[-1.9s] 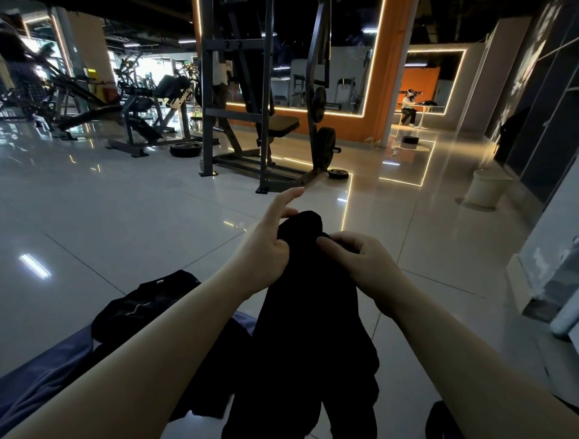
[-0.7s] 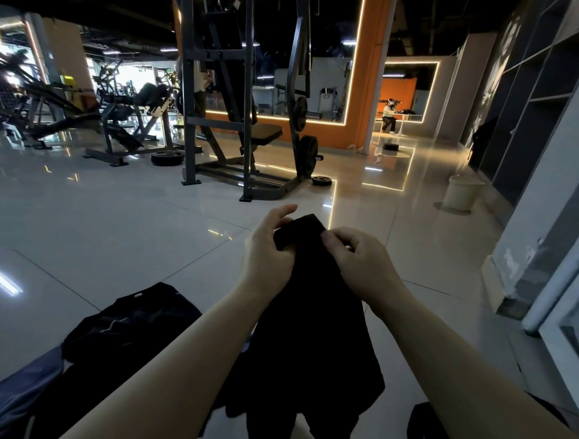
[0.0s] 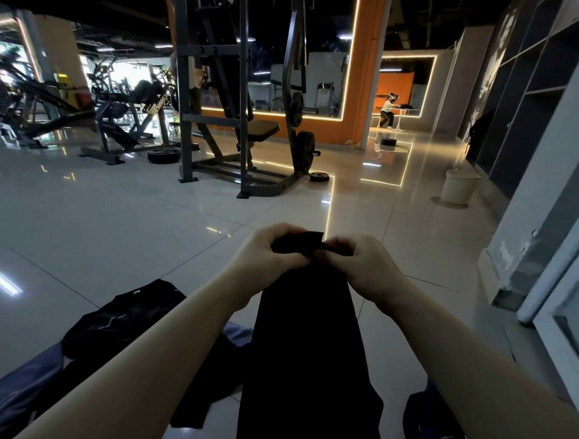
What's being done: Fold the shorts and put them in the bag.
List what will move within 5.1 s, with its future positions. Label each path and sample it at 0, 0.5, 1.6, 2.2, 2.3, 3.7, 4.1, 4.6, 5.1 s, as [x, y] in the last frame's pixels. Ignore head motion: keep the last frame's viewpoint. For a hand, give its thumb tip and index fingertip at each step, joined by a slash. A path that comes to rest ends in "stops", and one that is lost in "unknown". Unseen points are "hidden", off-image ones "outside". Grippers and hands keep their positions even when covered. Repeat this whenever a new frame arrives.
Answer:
black shorts: [308, 339] [292, 327] [278, 321] [259, 319] [261, 322] [308, 334] [292, 335] [274, 336] [300, 332]
left hand: [307, 256]/[316, 234] [278, 238]/[282, 230] [262, 231]/[263, 223] [261, 225]/[251, 219] [264, 228]/[254, 222] [252, 244]/[262, 226] [279, 247]/[286, 233] [260, 247]/[258, 227] [272, 230]/[272, 227]
right hand: [314, 250]/[312, 252] [304, 233]/[296, 238] [280, 222]/[271, 222] [296, 238]/[291, 241] [278, 253]/[274, 251] [299, 238]/[298, 228] [289, 229]/[296, 215] [315, 244]/[313, 248] [303, 237]/[302, 238]

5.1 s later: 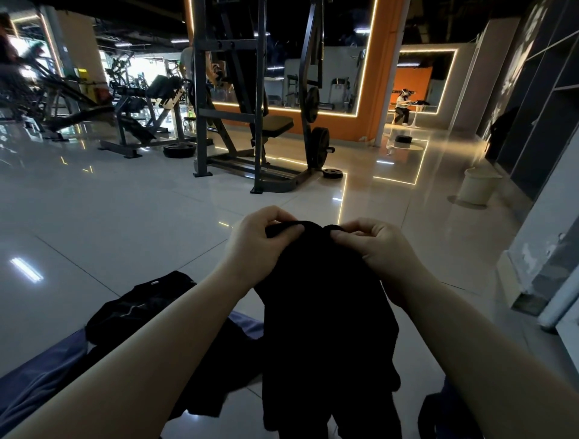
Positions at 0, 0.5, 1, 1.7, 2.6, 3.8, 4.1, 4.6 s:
black shorts: [327, 328] [320, 321] [320, 328] [340, 311] [361, 346] [330, 339] [327, 315] [330, 341]
left hand: [300, 226]/[300, 222] [304, 224]/[305, 218] [291, 236]/[288, 233] [326, 289]/[317, 269] [325, 264]/[317, 224] [324, 245]/[300, 204] [314, 248]/[309, 198] [318, 243]/[313, 196]
right hand: [331, 233]/[329, 234] [328, 232]/[324, 228] [331, 242]/[330, 239] [373, 195]/[375, 188] [374, 252]/[367, 255] [349, 257]/[351, 249] [368, 224]/[359, 234] [336, 243]/[328, 241]

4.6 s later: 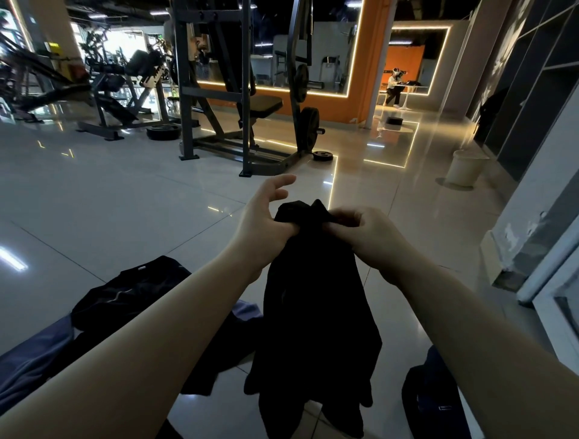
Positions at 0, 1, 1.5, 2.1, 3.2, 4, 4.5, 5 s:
black shorts: [315, 319] [314, 310] [308, 306] [299, 296] [275, 288] [264, 309] [277, 301] [272, 295]
left hand: [303, 222]/[297, 172] [305, 215]/[299, 185] [303, 237]/[298, 196] [285, 218]/[282, 185] [250, 199]/[254, 169] [267, 223]/[270, 184] [265, 220]/[256, 209] [268, 214]/[262, 208]
right hand: [322, 221]/[314, 220] [325, 219]/[322, 217] [330, 212]/[319, 212] [304, 220]/[295, 213] [266, 203]/[260, 200] [289, 208]/[282, 211] [285, 210]/[279, 207] [299, 198]/[285, 197]

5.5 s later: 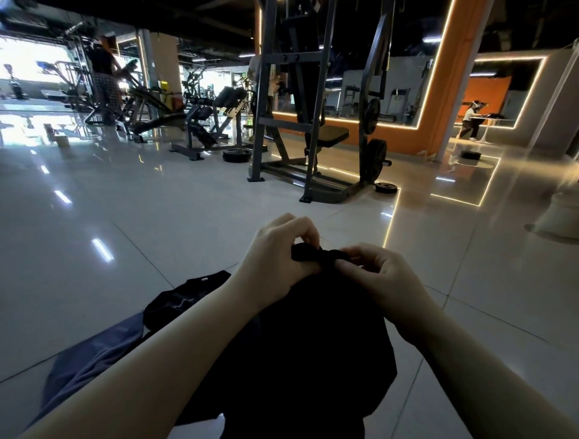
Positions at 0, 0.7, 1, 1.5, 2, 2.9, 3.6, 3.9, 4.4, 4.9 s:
black shorts: [318, 344] [277, 344] [270, 357] [287, 340] [288, 336] [319, 367] [318, 358] [314, 360] [312, 362] [319, 377]
left hand: [320, 264]/[316, 250] [270, 251]/[264, 243] [276, 256]/[261, 251] [293, 245]/[296, 230] [284, 253]/[276, 242] [323, 276]/[334, 238] [324, 263]/[309, 243] [323, 267]/[321, 247] [317, 271]/[312, 254] [329, 283]/[345, 263]
right hand: [335, 260]/[326, 258] [290, 256]/[280, 248] [285, 258]/[276, 253] [285, 243]/[279, 239] [308, 239]/[300, 240] [335, 254]/[329, 256] [334, 254]/[326, 249] [327, 253]/[333, 235] [355, 257]/[351, 257] [338, 262]/[338, 261]

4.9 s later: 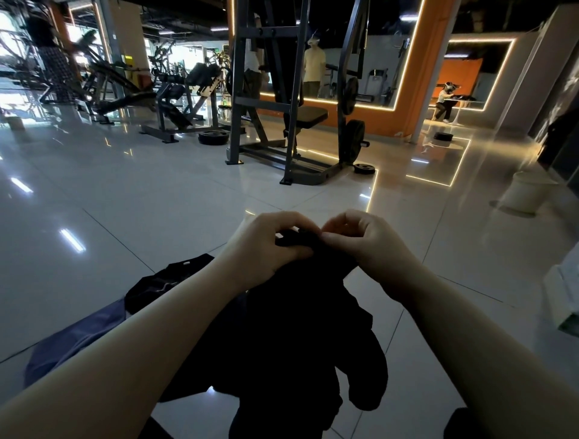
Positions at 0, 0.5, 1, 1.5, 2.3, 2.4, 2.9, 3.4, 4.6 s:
black shorts: [303, 335] [300, 335] [317, 317] [284, 319] [319, 321] [318, 324] [324, 326] [372, 322] [370, 274]
left hand: [310, 251]/[325, 231] [311, 250]/[310, 233] [309, 237]/[315, 224] [286, 235]/[294, 217] [305, 229]/[315, 221] [308, 234]/[320, 224] [271, 250]/[283, 242] [369, 234]/[370, 222] [304, 203]/[306, 196]
right hand: [318, 231]/[319, 230] [320, 239]/[316, 236] [319, 219]/[328, 207] [327, 232]/[314, 225] [339, 220]/[333, 216] [340, 223]/[338, 219] [366, 225]/[364, 223] [379, 217]/[378, 209] [452, 205]/[448, 206]

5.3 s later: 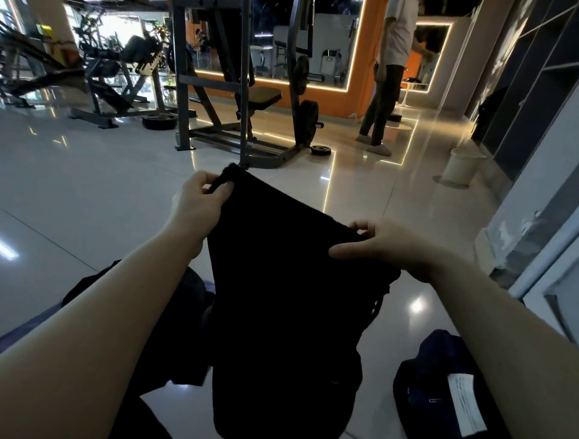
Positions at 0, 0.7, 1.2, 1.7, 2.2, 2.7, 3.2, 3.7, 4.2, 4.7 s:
black shorts: [289, 303] [310, 290] [329, 332] [329, 302] [265, 324] [297, 287] [290, 303] [288, 306] [308, 298] [336, 298]
left hand: [229, 178]/[228, 179] [244, 207]/[242, 203] [355, 254]/[341, 239] [286, 265]/[292, 254] [258, 198]/[268, 199] [231, 216]/[247, 203] [219, 195]/[231, 179] [222, 208]/[226, 200] [227, 223]/[242, 221] [268, 208]/[261, 201]
right hand: [331, 258]/[336, 245] [350, 219]/[355, 218] [344, 210]/[351, 210] [387, 240]/[403, 247] [377, 300]/[356, 288] [407, 228]/[403, 216] [389, 215]/[403, 225] [384, 238]/[375, 234] [410, 238]/[397, 230] [459, 195]/[460, 192]

